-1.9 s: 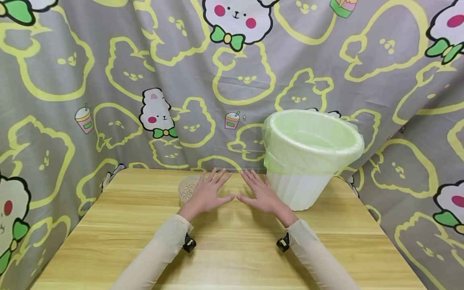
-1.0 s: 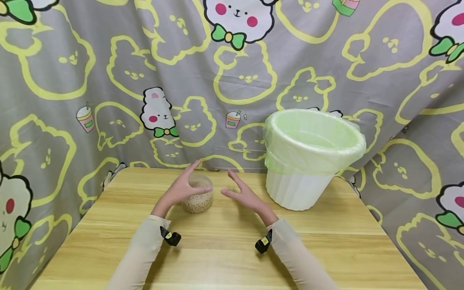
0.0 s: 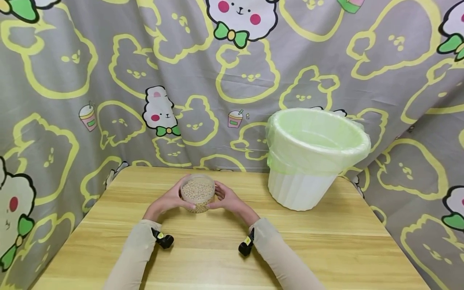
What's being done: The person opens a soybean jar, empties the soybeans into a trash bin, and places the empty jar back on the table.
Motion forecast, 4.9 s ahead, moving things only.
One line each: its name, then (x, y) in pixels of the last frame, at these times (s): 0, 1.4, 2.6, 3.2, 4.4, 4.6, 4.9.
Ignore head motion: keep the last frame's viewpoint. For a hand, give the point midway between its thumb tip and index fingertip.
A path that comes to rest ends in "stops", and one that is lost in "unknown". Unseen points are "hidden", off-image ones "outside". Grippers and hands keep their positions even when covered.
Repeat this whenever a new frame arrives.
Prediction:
clear round plastic jar: (198, 195) (227, 168) (235, 164) (235, 166) stops
translucent round jar lid: (197, 189) (227, 163) (235, 159) (237, 161) stops
left hand: (192, 190) (225, 167) (231, 164) stops
right hand: (209, 194) (238, 170) (240, 159) stops

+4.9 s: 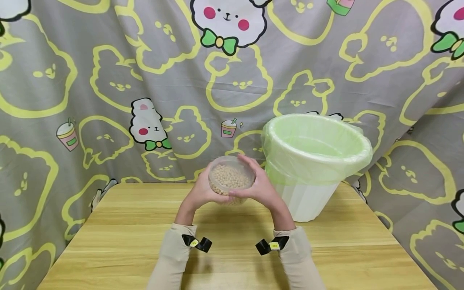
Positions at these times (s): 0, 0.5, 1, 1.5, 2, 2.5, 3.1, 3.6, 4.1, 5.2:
clear round plastic jar: (230, 182) (229, 183) (219, 179) (197, 171) (197, 170) (201, 170) (199, 170) (198, 171) (196, 170) (205, 171)
translucent round jar lid: (232, 176) (231, 176) (235, 170) (241, 168) (239, 184) (244, 206) (245, 217) (246, 218) stops
left hand: (229, 179) (228, 179) (220, 177) (195, 168) (194, 167) (198, 168) (196, 168) (196, 168) (193, 168) (203, 170)
right hand: (234, 174) (233, 174) (234, 172) (241, 170) (239, 184) (244, 204) (246, 216) (246, 219) (246, 184) (315, 158)

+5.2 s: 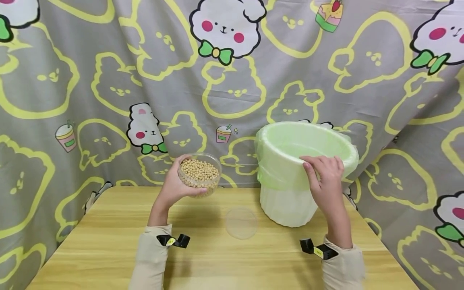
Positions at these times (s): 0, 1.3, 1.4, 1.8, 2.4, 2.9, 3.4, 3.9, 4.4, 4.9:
clear round plastic jar: (199, 174) (237, 128) (238, 128) (242, 127) (244, 126) (248, 124) (249, 122) (254, 120) (259, 118) (267, 119)
left hand: (197, 172) (237, 122) (238, 122) (243, 121) (245, 120) (249, 118) (251, 117) (255, 114) (262, 115) (268, 115)
right hand: (304, 162) (292, 161) stops

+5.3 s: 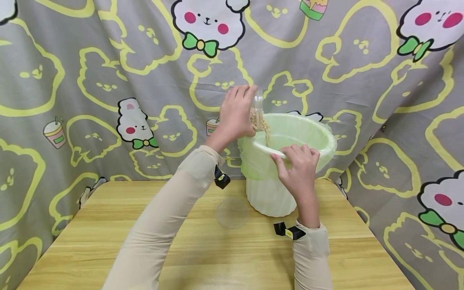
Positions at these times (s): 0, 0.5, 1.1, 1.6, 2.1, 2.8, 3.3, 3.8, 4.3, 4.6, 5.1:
clear round plastic jar: (254, 111) (256, 112) (258, 113) (259, 114) (261, 114) (265, 117) (268, 117) (270, 120) (272, 122) (273, 124) (271, 120)
left hand: (255, 109) (257, 110) (258, 112) (259, 113) (261, 112) (263, 107) (267, 107) (272, 109) (276, 111) (279, 113) (277, 108)

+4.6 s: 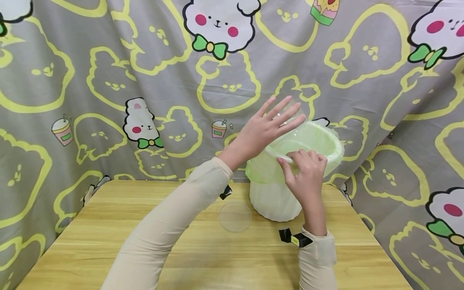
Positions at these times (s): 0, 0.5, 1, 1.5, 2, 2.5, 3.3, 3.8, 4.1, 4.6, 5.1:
clear round plastic jar: (282, 127) (280, 123) (277, 113) (269, 108) (236, 136) (208, 161) (191, 178) (191, 184) (192, 190) (195, 195) (194, 197)
left hand: (288, 117) (287, 112) (281, 103) (267, 103) (235, 137) (207, 162) (189, 179) (187, 185) (189, 189) (191, 195) (190, 196)

